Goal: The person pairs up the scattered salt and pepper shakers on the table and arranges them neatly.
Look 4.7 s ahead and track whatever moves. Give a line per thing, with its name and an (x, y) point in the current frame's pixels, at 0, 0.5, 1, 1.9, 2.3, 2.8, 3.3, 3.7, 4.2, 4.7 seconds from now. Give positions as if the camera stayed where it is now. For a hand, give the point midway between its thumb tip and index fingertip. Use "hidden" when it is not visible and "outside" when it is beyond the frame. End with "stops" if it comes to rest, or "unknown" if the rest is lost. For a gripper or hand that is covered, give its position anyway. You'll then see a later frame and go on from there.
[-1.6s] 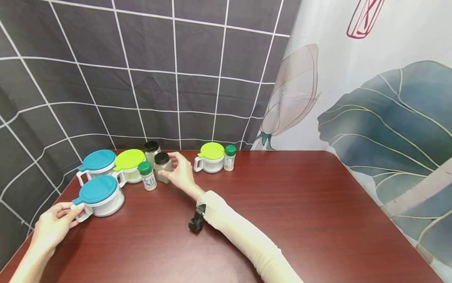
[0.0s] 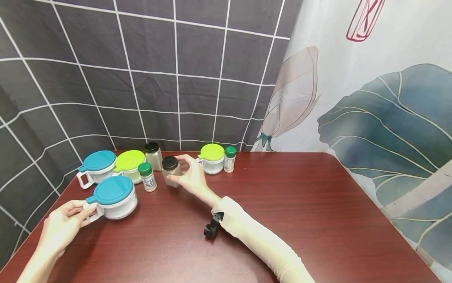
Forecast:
white seasoning pot with blue lid: (116, 197) (128, 195) (141, 194) (163, 193) (172, 191) (184, 190) (194, 189) (202, 187) (208, 185) (219, 183)
glass shaker with black cap: (172, 171) (178, 173) (187, 175) (200, 177) (207, 177) (219, 178) (229, 179) (236, 178) (244, 179) (252, 178)
left hand: (96, 207) (110, 204) (122, 202) (145, 197) (155, 195) (168, 194) (178, 191) (186, 189) (194, 187) (205, 184)
right hand: (172, 169) (178, 170) (188, 172) (202, 174) (209, 175) (220, 175) (231, 176) (238, 175) (247, 176) (255, 174)

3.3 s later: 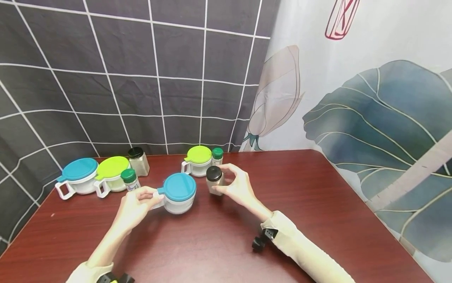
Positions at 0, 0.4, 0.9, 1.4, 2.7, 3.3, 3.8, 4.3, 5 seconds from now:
white seasoning pot with blue lid: (179, 193) (188, 190) (195, 188) (205, 185) (230, 174) (237, 169) (240, 166) (246, 162) (247, 161)
glass shaker with black cap: (215, 181) (223, 180) (230, 180) (238, 178) (255, 169) (259, 167) (264, 164) (267, 161) (269, 160)
left hand: (164, 196) (172, 193) (180, 191) (191, 188) (219, 178) (226, 173) (232, 170) (237, 166) (240, 163)
right hand: (217, 177) (224, 177) (233, 177) (242, 175) (259, 164) (264, 162) (269, 160) (272, 158) (274, 156)

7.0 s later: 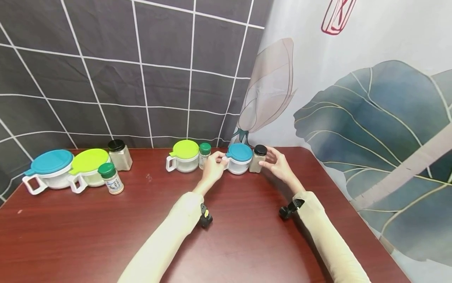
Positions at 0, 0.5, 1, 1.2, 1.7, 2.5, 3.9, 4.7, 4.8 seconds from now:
left hand: (230, 159) (230, 157) (231, 157) (230, 156) (229, 154) (226, 153) (191, 156) (168, 159) (165, 159)
right hand: (264, 155) (265, 154) (265, 153) (265, 153) (268, 150) (266, 148) (237, 154) (216, 156) (214, 157)

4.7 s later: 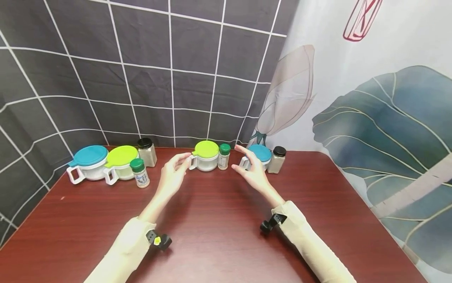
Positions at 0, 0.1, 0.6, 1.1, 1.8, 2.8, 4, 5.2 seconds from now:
left hand: (192, 157) (190, 157) (181, 160) (169, 160) (154, 161) (131, 161) (109, 163) (106, 167)
right hand: (237, 156) (234, 157) (222, 158) (210, 161) (196, 160) (177, 161) (154, 162) (143, 166)

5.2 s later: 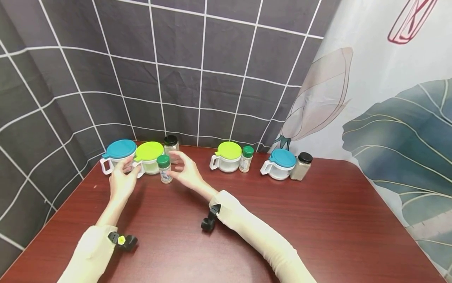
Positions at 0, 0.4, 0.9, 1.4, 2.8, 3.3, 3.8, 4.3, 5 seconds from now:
white seasoning pot with lime green lid: (150, 157) (150, 157) (150, 157) (151, 157) (152, 160) (152, 162) (152, 164) (156, 167) (162, 168)
small labeled shaker with green cap: (165, 169) (165, 169) (165, 168) (166, 168) (169, 171) (168, 172) (173, 174) (179, 176) (187, 178)
left hand: (135, 161) (137, 164) (138, 161) (140, 164) (140, 167) (137, 167) (136, 169) (138, 171) (145, 172)
right hand: (169, 163) (167, 164) (165, 164) (165, 164) (167, 167) (166, 167) (170, 168) (176, 169) (182, 171)

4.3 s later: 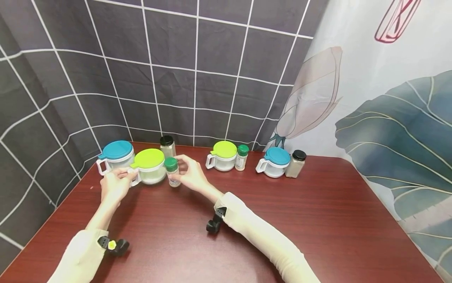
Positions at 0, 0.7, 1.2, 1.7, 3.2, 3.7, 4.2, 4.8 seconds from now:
white seasoning pot with lime green lid: (151, 166) (157, 167) (164, 167) (171, 168) (189, 173) (197, 175) (206, 175) (213, 174)
small labeled shaker with green cap: (172, 172) (179, 173) (185, 174) (191, 174) (210, 179) (219, 180) (228, 179) (237, 179)
left hand: (134, 171) (142, 172) (149, 171) (156, 171) (175, 177) (183, 177) (191, 176) (200, 175)
right hand: (172, 168) (178, 170) (184, 170) (191, 171) (211, 176) (220, 177) (229, 177) (238, 176)

